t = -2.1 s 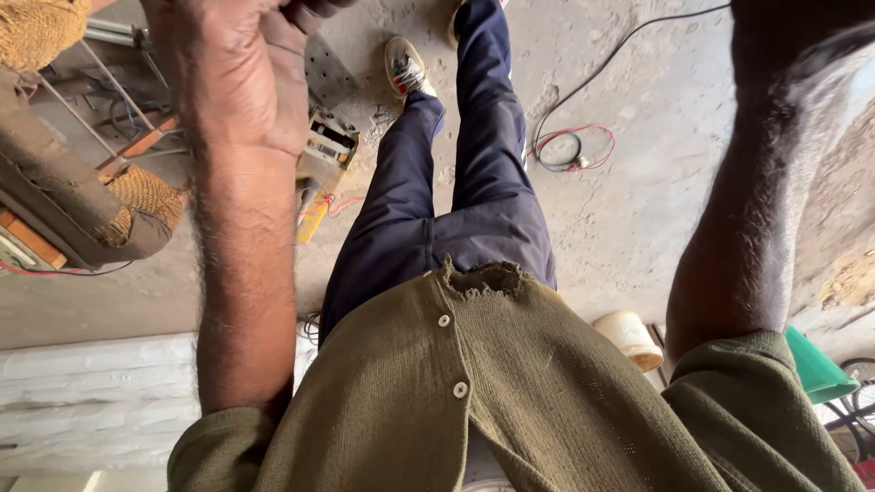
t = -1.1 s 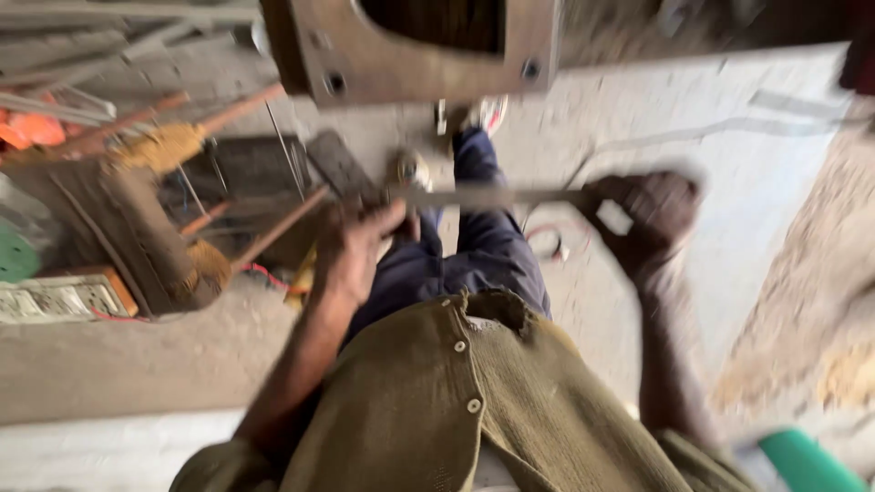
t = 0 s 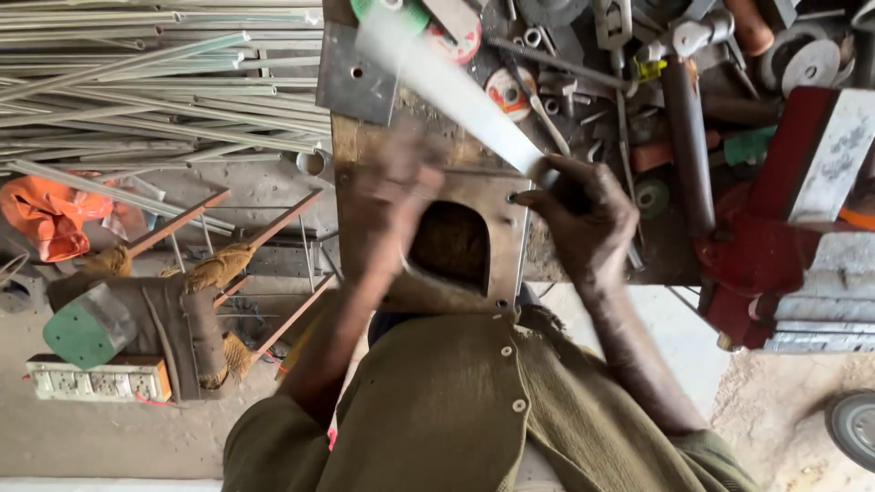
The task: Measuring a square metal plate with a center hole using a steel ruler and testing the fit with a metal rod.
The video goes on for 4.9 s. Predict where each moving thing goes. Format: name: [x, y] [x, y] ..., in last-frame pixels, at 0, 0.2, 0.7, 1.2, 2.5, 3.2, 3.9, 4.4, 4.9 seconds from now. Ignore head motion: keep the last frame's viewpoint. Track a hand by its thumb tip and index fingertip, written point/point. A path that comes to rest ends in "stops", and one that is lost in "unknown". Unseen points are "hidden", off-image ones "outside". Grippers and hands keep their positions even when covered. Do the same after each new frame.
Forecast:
steel ruler: [458, 98] [456, 77] [422, 110] [394, 144] [388, 147] [385, 149] [391, 130] [697, 43] hidden
square metal plate block with center hole: [448, 243] [448, 243] [448, 243] [448, 243] [448, 243] [448, 243] [448, 243] [448, 243] [452, 218]
left hand: [435, 173]/[436, 151] [471, 142]/[483, 132] [380, 105]/[390, 96] [363, 137]/[367, 135] [366, 129]/[375, 126] [366, 131]/[374, 125] [377, 107]/[383, 96] [554, 131]/[579, 68] [501, 232]/[471, 188]
right hand: [523, 197]/[550, 159] [461, 199]/[486, 145] [531, 80]/[527, 72] [486, 138]/[480, 133] [489, 147]/[483, 143] [493, 148]/[488, 145] [506, 131]/[501, 125] [579, 142]/[580, 113] [621, 214]/[622, 216]

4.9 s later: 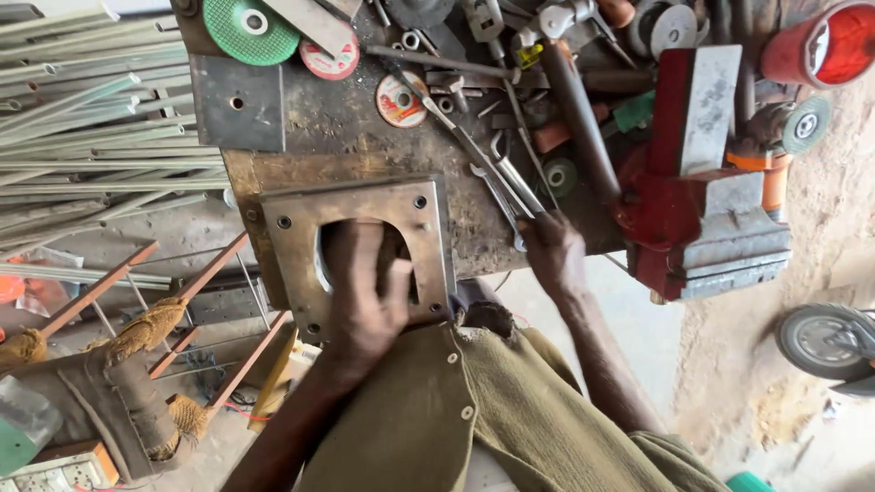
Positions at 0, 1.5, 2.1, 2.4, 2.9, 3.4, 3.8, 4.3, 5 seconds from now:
square metal plate block with center hole: [358, 257] [363, 268] [359, 233] [352, 238] stops
shiny metal pipe: hidden [516, 284] [389, 326] [358, 305] [335, 283] [339, 324] [344, 322] [337, 272] [301, 223]
thin metal hex key rod: hidden hidden hidden hidden hidden hidden [317, 339] [316, 320] [293, 300]
left hand: [403, 265]/[361, 229] [264, 303]/[215, 250] [241, 320]/[236, 291] [297, 338]/[286, 320] [291, 358]/[248, 341] [320, 341]/[280, 337] [322, 338]/[308, 331] [318, 336]/[309, 333] [298, 335]/[290, 334]
right hand: [526, 223]/[527, 224] [513, 191]/[504, 194] [309, 347]/[305, 335] [312, 332]/[291, 327] [315, 326]/[286, 330] [309, 353]/[275, 353] [361, 319]/[341, 313] [345, 253]/[335, 258] [300, 187]/[294, 197]

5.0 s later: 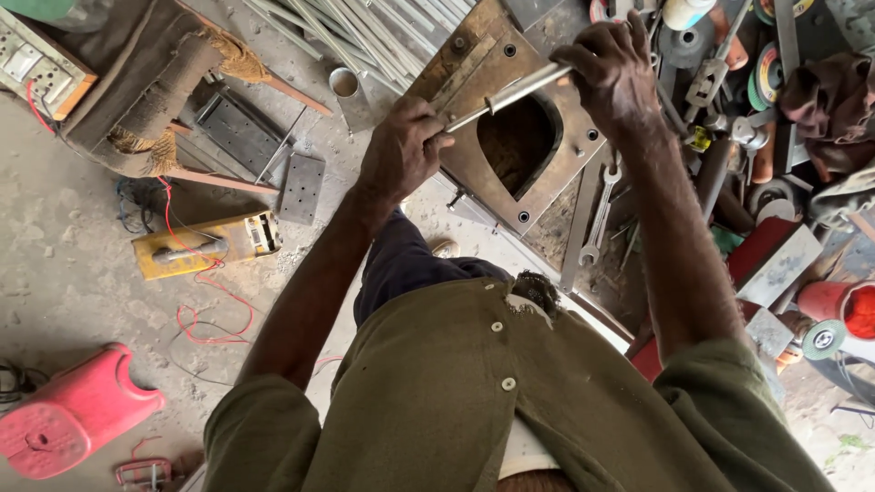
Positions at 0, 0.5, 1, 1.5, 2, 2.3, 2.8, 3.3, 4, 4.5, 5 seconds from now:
square metal plate block with center hole: [517, 137] [517, 137] [517, 137] [517, 137] [517, 137] [517, 137] [513, 129] [529, 123] [551, 119] [550, 140] [535, 152]
shiny metal pipe: [530, 85] [537, 98] [575, 94] [559, 88] [541, 92] [534, 99] [528, 83] [541, 86] [569, 151] [541, 218] [510, 221]
thin metal hex key rod: [466, 119] [470, 125] [482, 115] [481, 117] [473, 123] [469, 126] [459, 110] [474, 112] [499, 128] [494, 160] [474, 168]
left hand: [450, 139]/[445, 132] [449, 138]/[444, 133] [449, 136]/[444, 132] [448, 137]/[445, 129] [452, 136]/[446, 131] [453, 135]/[446, 131] [574, 243]/[569, 230] [581, 225]/[577, 217] [573, 245]/[555, 240] [561, 271]/[562, 252] [426, 304]/[416, 299]
right hand: [569, 63]/[561, 62] [574, 80]/[575, 79] [602, 95]/[605, 89] [595, 80]/[589, 70] [577, 82]/[569, 76] [565, 92]/[572, 82] [542, 90]/[578, 75] [548, 94]/[582, 72] [561, 160]/[606, 171] [551, 250]/[579, 248] [517, 255]/[537, 260]

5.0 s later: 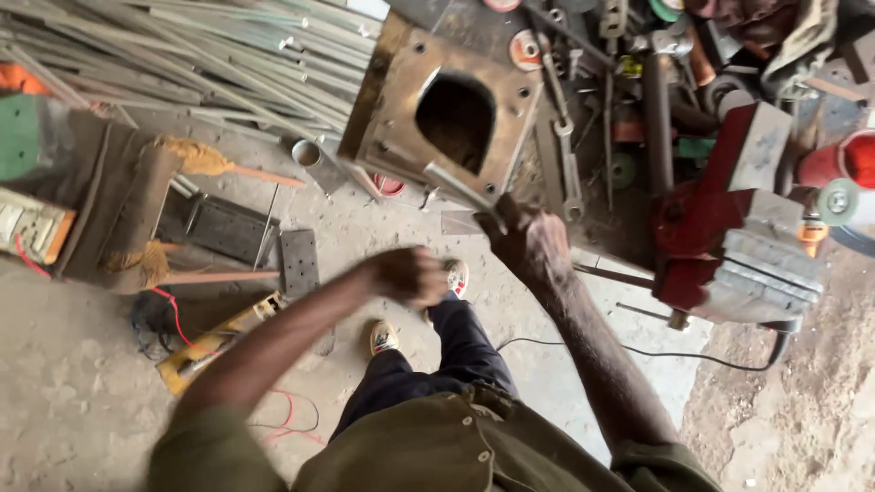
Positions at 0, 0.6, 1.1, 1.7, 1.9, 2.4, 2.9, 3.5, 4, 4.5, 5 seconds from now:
square metal plate block with center hole: [454, 118] [466, 108] [464, 111] [461, 116] [472, 116] [481, 120] [456, 129] stops
shiny metal pipe: [462, 189] [494, 195] [495, 198] [462, 228] [454, 229] [443, 214] [435, 223] [436, 209] [517, 71] [526, 9] outside
thin metal hex key rod: [407, 156] [447, 166] [456, 163] [435, 168] [433, 167] [419, 167] [405, 167] [405, 156] [452, 46] [459, 15] [452, 15]
left hand: [425, 299]/[414, 298] [552, 188]/[531, 151] [554, 144]/[542, 139] [556, 142]/[545, 136] [563, 144]/[551, 137] [561, 152]/[552, 152] [379, 144]/[399, 138] [372, 141]/[399, 132] [414, 47]/[422, 36] [430, 28]/[431, 22] [429, 26]/[422, 21]
right hand: [482, 216]/[505, 213] [495, 210]/[519, 209] [497, 215]/[524, 231] [457, 253]/[506, 263] [446, 251]/[497, 266] [440, 246]/[458, 263] [435, 252]/[446, 241] [444, 242]/[450, 227] [556, 91]/[552, 92] [554, 4]/[555, 0] outside

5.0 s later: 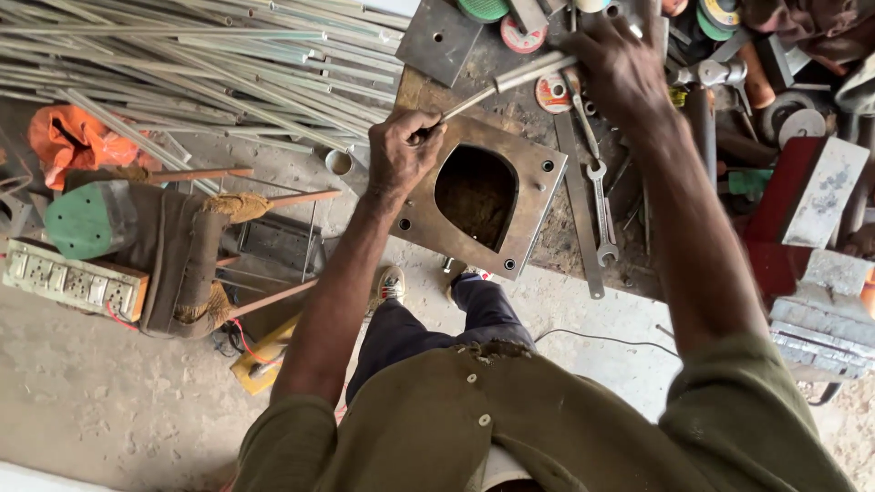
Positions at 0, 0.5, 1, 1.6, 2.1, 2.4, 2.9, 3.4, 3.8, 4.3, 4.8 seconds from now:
shiny metal pipe: [535, 70] [528, 84] [525, 86] [533, 85] [526, 155] [500, 185] [507, 199] [506, 193] [528, 150] [529, 79] [520, 57]
thin metal hex key rod: [468, 104] [462, 108] [456, 107] [466, 104] [465, 127] [455, 139] [463, 145] [463, 145] [470, 121] [467, 98] [464, 99]
left hand: [445, 122]/[437, 116] [440, 123]/[431, 118] [465, 177]/[442, 139] [523, 294]/[513, 204] [515, 295]/[508, 224] [512, 296]/[513, 272] [477, 247]/[470, 230] [442, 127]/[454, 124] [443, 105]/[453, 101] [448, 112]/[446, 106] [442, 119]/[440, 113]
right hand: [573, 55]/[568, 52] [563, 73]/[561, 71] [548, 88]/[578, 72] [553, 92]/[581, 77] [526, 164]/[565, 173] [522, 212]/[550, 217] [514, 229]/[533, 229] [513, 221]/[530, 213] [550, 174]/[568, 164] [563, 71]/[566, 67] [559, 36]/[563, 35]

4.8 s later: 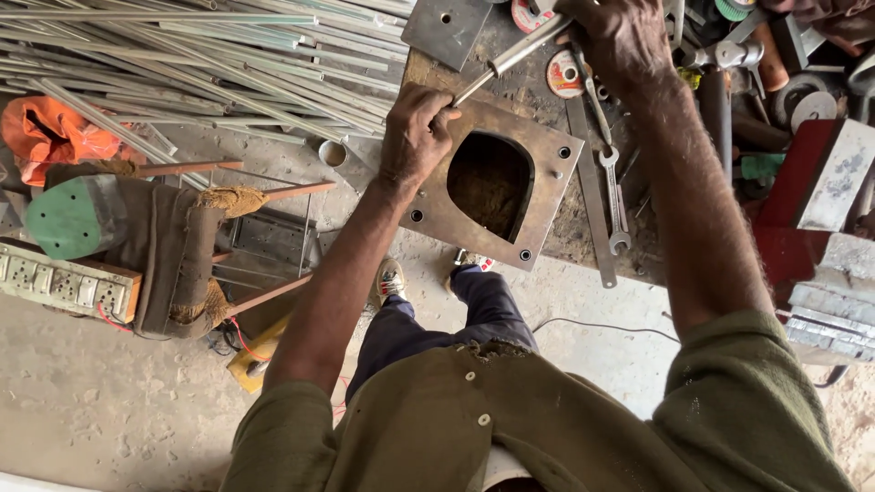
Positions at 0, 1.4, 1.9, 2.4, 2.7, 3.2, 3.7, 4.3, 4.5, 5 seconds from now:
square metal plate block with center hole: [489, 184] [479, 174] [475, 173] [489, 175] [486, 187] stops
shiny metal pipe: [529, 44] [526, 86] [527, 126] [506, 184] [504, 187] [521, 168] [529, 80] [522, 73] [532, 99] [539, 96]
thin metal hex key rod: [473, 87] [460, 98] [468, 107] [470, 131] [466, 130] [473, 125] [464, 90] [465, 99] [470, 107] [473, 104]
left hand: [451, 108]/[450, 102] [529, 226]/[508, 216] [511, 216]/[500, 218] [523, 230]/[517, 225] [464, 188]/[467, 177] [438, 107]/[457, 104] [447, 100]/[450, 89] [442, 117]/[446, 110] stops
right hand: [569, 21]/[574, 20] [532, 99]/[578, 83] [526, 147]/[562, 148] [517, 225]/[535, 217] [514, 217]/[530, 221] [524, 203]/[543, 185] [562, 73]/[563, 68] [556, 62]/[554, 54] [558, 99]/[566, 87] [561, 98]/[581, 89]

